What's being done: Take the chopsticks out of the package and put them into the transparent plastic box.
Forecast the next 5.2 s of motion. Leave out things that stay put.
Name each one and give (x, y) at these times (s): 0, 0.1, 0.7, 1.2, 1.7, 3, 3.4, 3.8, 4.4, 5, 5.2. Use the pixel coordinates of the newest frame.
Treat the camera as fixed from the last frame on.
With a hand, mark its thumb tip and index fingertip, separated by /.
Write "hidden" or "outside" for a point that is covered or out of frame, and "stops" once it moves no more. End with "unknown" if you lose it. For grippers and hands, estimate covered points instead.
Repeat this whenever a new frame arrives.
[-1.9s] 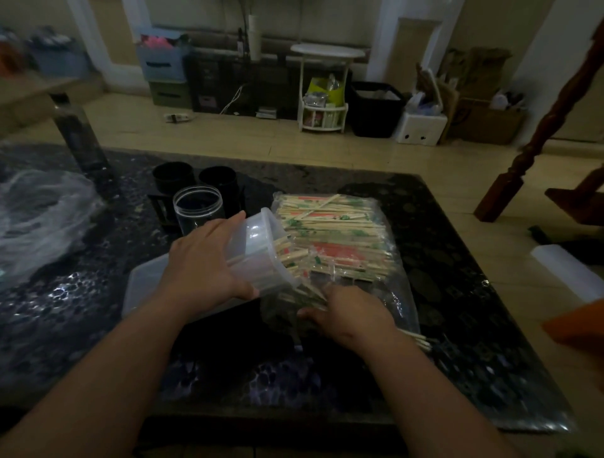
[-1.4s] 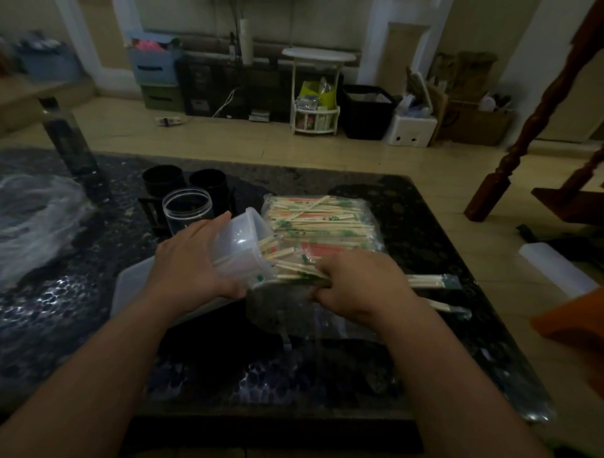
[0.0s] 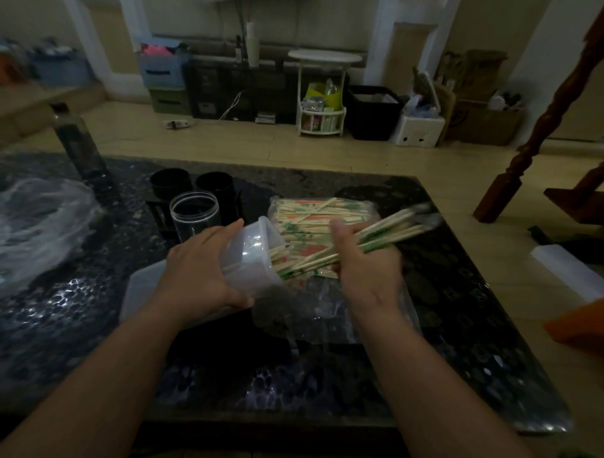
bunch of wrapped chopsticks: (357, 244) (338, 252) (294, 264) (278, 266) hidden hidden hidden hidden hidden hidden hidden
bunch of wrapped chopsticks: hidden hidden hidden hidden hidden hidden (338, 291) (338, 292) (366, 270) (391, 240) (389, 229)
left hand: (254, 304)/(241, 215) (255, 305)/(242, 217) (256, 305)/(241, 216) (258, 305)/(241, 215) (256, 301)/(238, 214) (254, 291)/(232, 210) (255, 292)/(233, 210) (251, 290)/(230, 208) (257, 297)/(235, 213) (256, 300)/(238, 214) (260, 304)/(240, 214)
right hand: (332, 224)/(334, 234) (308, 243)/(319, 234) (318, 254)/(318, 255) (329, 250)/(329, 253) (333, 314)/(338, 313) (302, 285)/(309, 276) (312, 294)/(314, 287) (311, 295)/(313, 284) (331, 265)/(339, 257) (380, 211)/(368, 222) (403, 201)/(380, 218)

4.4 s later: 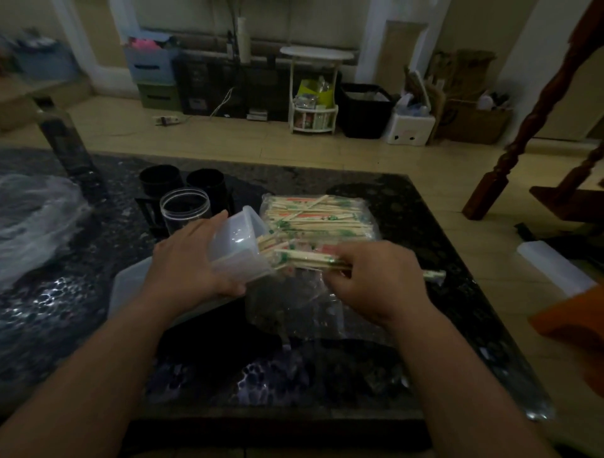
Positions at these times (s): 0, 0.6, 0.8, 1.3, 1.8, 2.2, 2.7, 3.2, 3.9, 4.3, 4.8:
bunch of wrapped chopsticks: (357, 265) (381, 235) (379, 225) (299, 256) (277, 262) (273, 263) hidden hidden hidden hidden hidden
right hand: (322, 261)/(330, 253) (370, 207)/(358, 218) (392, 198)/(370, 215) (319, 236)/(317, 236) (314, 246)/(313, 252) (308, 251)/(298, 238) (310, 312)/(323, 315) (297, 293)/(303, 276) (318, 284)/(318, 284) (305, 289)/(307, 287) (309, 288)/(308, 287)

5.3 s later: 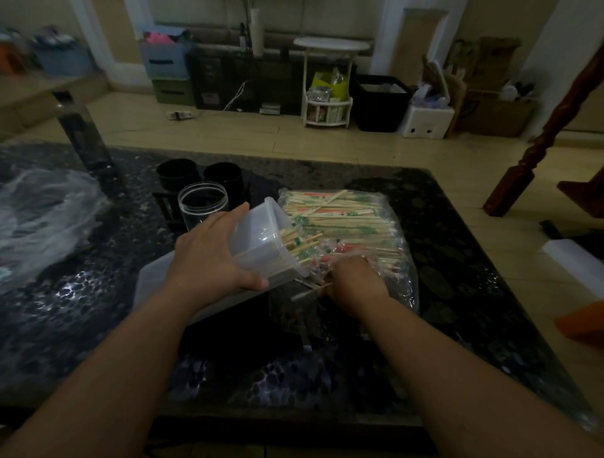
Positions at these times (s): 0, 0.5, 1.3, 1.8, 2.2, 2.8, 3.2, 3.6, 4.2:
bunch of wrapped chopsticks: (351, 286) (354, 299) (374, 314) (367, 281) (386, 251) (401, 228) (338, 248) (299, 263) hidden
left hand: (269, 286)/(246, 200) (270, 286)/(247, 202) (270, 292)/(252, 204) (281, 287)/(250, 207) (273, 299)/(253, 211) (273, 303)/(256, 212) (273, 300)/(256, 210) (271, 300)/(256, 210) (271, 294)/(250, 205)
right hand: (319, 294)/(321, 272) (321, 297)/(328, 291) (343, 308)/(338, 298) (322, 281)/(341, 278) (355, 225)/(367, 236) (388, 191)/(378, 219) (350, 217)/(362, 225) (336, 240)/(331, 243) (356, 278)/(355, 286)

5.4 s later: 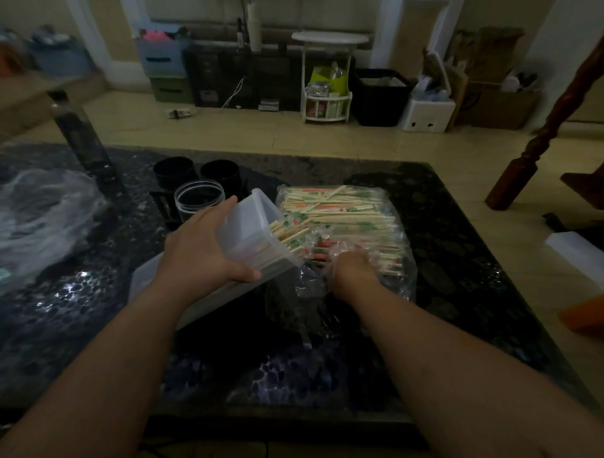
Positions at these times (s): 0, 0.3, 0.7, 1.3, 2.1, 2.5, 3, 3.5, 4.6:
transparent plastic box: (216, 257) (216, 258) (217, 260) (220, 262) (220, 266) stops
bunch of wrapped chopsticks: hidden (354, 270) (354, 282) (368, 307) (361, 243) (375, 238) (409, 217) (326, 247) (294, 259)
left hand: (262, 277)/(235, 194) (263, 277)/(236, 194) (267, 281)/(238, 197) (271, 287)/(245, 200) (270, 299)/(251, 211) (274, 298)/(253, 207) stops
right hand: (332, 278)/(335, 271) (334, 280)/(332, 275) (322, 278)/(328, 284) (329, 295)/(334, 289) (338, 247)/(358, 251) (350, 230)/(356, 221) (407, 191)/(384, 208) (353, 225)/(352, 224) (332, 247)/(330, 249)

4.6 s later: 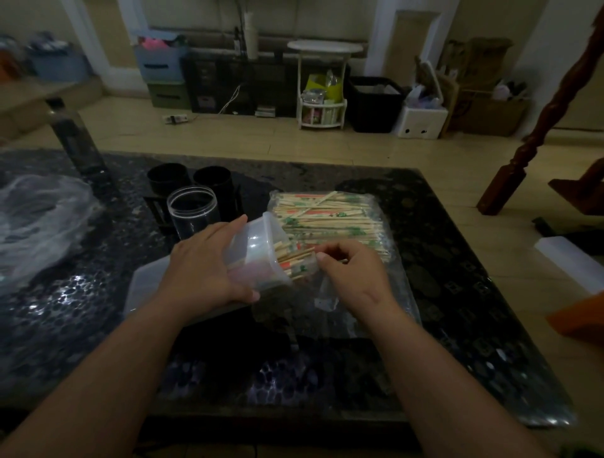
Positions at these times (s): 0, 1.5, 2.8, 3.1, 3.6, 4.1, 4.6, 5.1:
bunch of wrapped chopsticks: hidden hidden (352, 308) (323, 284) (353, 259) (391, 233) (315, 253) (281, 264)
left hand: (260, 300)/(244, 213) (251, 280)/(228, 200) (257, 289)/(235, 205) (257, 290)/(235, 210) (260, 289)/(238, 210) (258, 295)/(240, 210) (262, 300)/(243, 213) (262, 301)/(245, 213)
right hand: (318, 251)/(315, 252) (323, 272)/(324, 261) (315, 309)/(329, 306) (295, 278)/(308, 277) (327, 228)/(340, 240) (378, 202)/(359, 221) (337, 235)/(334, 240) (306, 258)/(307, 253)

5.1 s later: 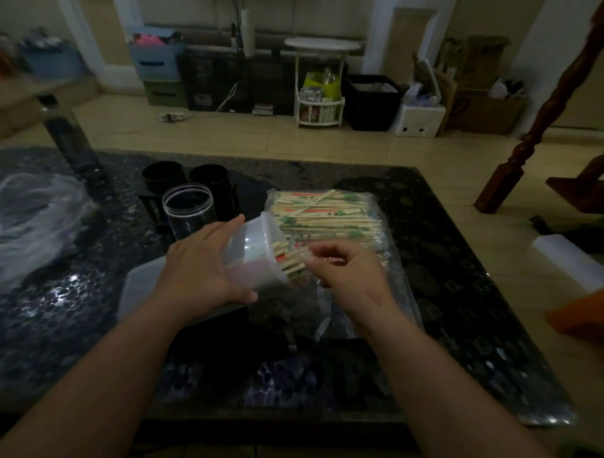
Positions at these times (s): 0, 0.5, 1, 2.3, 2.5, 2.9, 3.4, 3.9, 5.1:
bunch of wrapped chopsticks: hidden hidden hidden (345, 269) (346, 271) (352, 287) (347, 297) (353, 265) (300, 256)
left hand: (259, 301)/(242, 211) (256, 294)/(236, 207) (258, 294)/(235, 207) (254, 288)/(234, 206) (254, 288)/(233, 206) (254, 288)/(234, 205) (256, 291)/(232, 206) (258, 293)/(238, 211) (259, 298)/(242, 211)
right hand: (304, 258)/(306, 253) (319, 273)/(328, 273) (310, 313)/(330, 319) (317, 257)/(314, 250) (311, 270)/(316, 254) (297, 280)/(303, 268) (316, 297)/(325, 293) (318, 234)/(333, 239) (311, 242)/(331, 231)

